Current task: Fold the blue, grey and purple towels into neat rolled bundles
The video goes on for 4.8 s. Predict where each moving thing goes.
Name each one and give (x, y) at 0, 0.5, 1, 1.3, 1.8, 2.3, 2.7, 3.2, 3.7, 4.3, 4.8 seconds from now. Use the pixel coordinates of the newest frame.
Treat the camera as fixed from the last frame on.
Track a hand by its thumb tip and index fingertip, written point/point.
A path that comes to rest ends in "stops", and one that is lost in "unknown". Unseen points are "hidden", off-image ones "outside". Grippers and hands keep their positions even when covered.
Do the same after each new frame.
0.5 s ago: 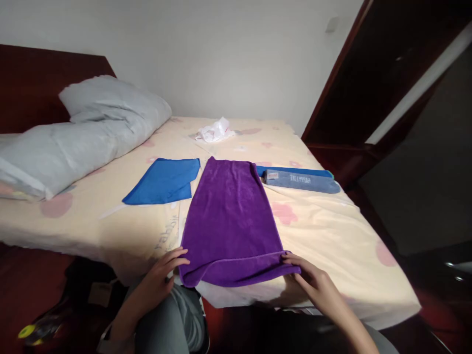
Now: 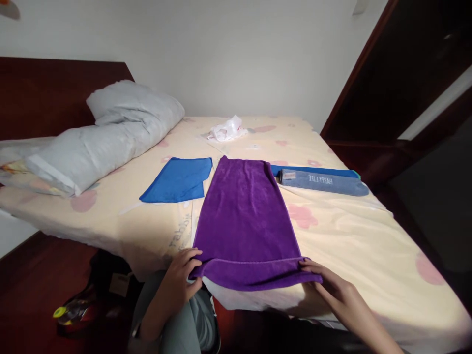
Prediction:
left hand: (197, 272)/(202, 267) (197, 252)/(195, 256) (198, 254)/(198, 254) (195, 250)/(194, 251) (194, 250)/(192, 252) (195, 250)/(194, 246) (192, 252)/(192, 248) (195, 247)/(189, 244) (194, 252)/(197, 250) stops
right hand: (313, 279)/(301, 268) (313, 281)/(302, 269) (310, 268)/(307, 267) (319, 259)/(309, 256) (308, 260)/(305, 252) (302, 263)/(301, 250) (310, 266)/(302, 258) (310, 267)/(306, 260) (309, 267)/(307, 266) (313, 268)/(308, 267) (311, 272)/(309, 271)

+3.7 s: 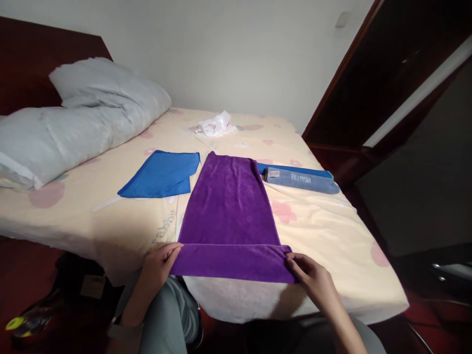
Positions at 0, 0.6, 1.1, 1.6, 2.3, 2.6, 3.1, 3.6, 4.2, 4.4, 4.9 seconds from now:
purple towel: (232, 217) (231, 218) (232, 220) (230, 219) (231, 219) (231, 209) (230, 207) (231, 209) stops
left hand: (179, 249)/(182, 247) (177, 249)/(179, 250) (179, 251)/(183, 250) (171, 262)/(183, 247) (170, 261)/(185, 253) (172, 251)/(177, 246) (190, 225)/(185, 231) (184, 232)/(183, 235) (186, 235)/(183, 240) (189, 235)/(184, 234) (190, 240)/(191, 238)
right hand: (288, 259)/(286, 257) (292, 260)/(286, 259) (289, 263)/(287, 262) (289, 287)/(275, 268) (292, 270)/(284, 266) (290, 259)/(284, 256) (281, 226)/(276, 232) (280, 229)/(279, 233) (280, 232)/(280, 234) (275, 236)/(279, 234) (279, 243)/(279, 234)

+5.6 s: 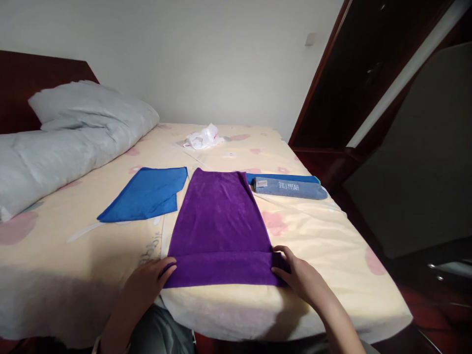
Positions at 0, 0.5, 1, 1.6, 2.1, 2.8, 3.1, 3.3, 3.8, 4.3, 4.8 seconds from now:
purple towel: (220, 229) (221, 229) (219, 225) (220, 215) (221, 212) (221, 222) (221, 222) (221, 223) (222, 224) (221, 221) (220, 214)
left hand: (174, 265)/(176, 261) (188, 283)/(205, 263) (172, 265)/(178, 258) (174, 245)/(170, 253) (179, 234)/(178, 232) (178, 249)/(173, 247) (177, 251)/(172, 252) (175, 251)/(169, 249) (171, 254)/(167, 245) (173, 267)/(186, 252) (178, 242)/(177, 241)
right hand: (277, 267)/(274, 251) (267, 285)/(250, 257) (274, 263)/(265, 258) (267, 246)/(266, 238) (267, 228)/(265, 226) (270, 240)/(272, 240) (268, 240)/(272, 236) (269, 241)/(273, 233) (272, 246)/(275, 232) (270, 261)/(259, 246) (266, 248)/(265, 240)

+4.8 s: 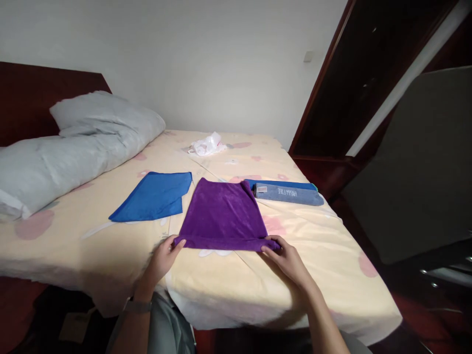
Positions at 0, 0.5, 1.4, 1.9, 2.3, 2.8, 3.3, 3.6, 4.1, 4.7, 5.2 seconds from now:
purple towel: (223, 216) (224, 213) (227, 235) (225, 233) (227, 235) (228, 224) (228, 221) (228, 222) (228, 226) (227, 221) (228, 227)
left hand: (183, 242)/(182, 241) (187, 227)/(185, 229) (184, 244)/(177, 250) (181, 266)/(195, 247) (170, 267)/(191, 251) (183, 238)/(183, 244) (187, 229)/(184, 224) (188, 229)/(183, 219) (185, 233)/(181, 225) (183, 234)/(186, 226) (178, 225)/(180, 228)
right hand: (264, 248)/(264, 242) (268, 232)/(264, 231) (273, 252)/(276, 251) (272, 269)/(263, 255) (275, 268)/(266, 254) (272, 238)/(270, 234) (268, 235)/(268, 235) (268, 228)/(268, 230) (270, 241)/(274, 233) (268, 238)/(265, 231) (270, 242)/(265, 239)

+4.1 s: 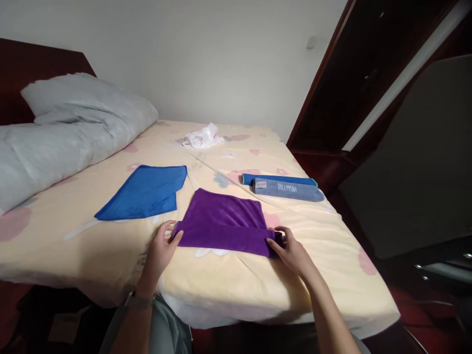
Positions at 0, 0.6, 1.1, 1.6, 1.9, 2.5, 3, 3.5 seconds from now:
purple towel: (226, 224) (224, 218) (225, 225) (225, 238) (225, 238) (227, 244) (227, 248) (224, 244)
left hand: (179, 232)/(174, 223) (177, 233)/(181, 224) (171, 223)/(174, 226) (178, 247)/(176, 237) (176, 252)/(174, 234) (184, 245)/(180, 238) (177, 249)/(180, 247) (174, 253)/(182, 242)
right hand: (270, 239)/(274, 230) (269, 237)/(265, 229) (271, 242)/(265, 238) (275, 231)/(271, 236) (268, 234)/(270, 240) (271, 239)/(277, 253) (277, 251)/(274, 241) (273, 251)/(268, 237)

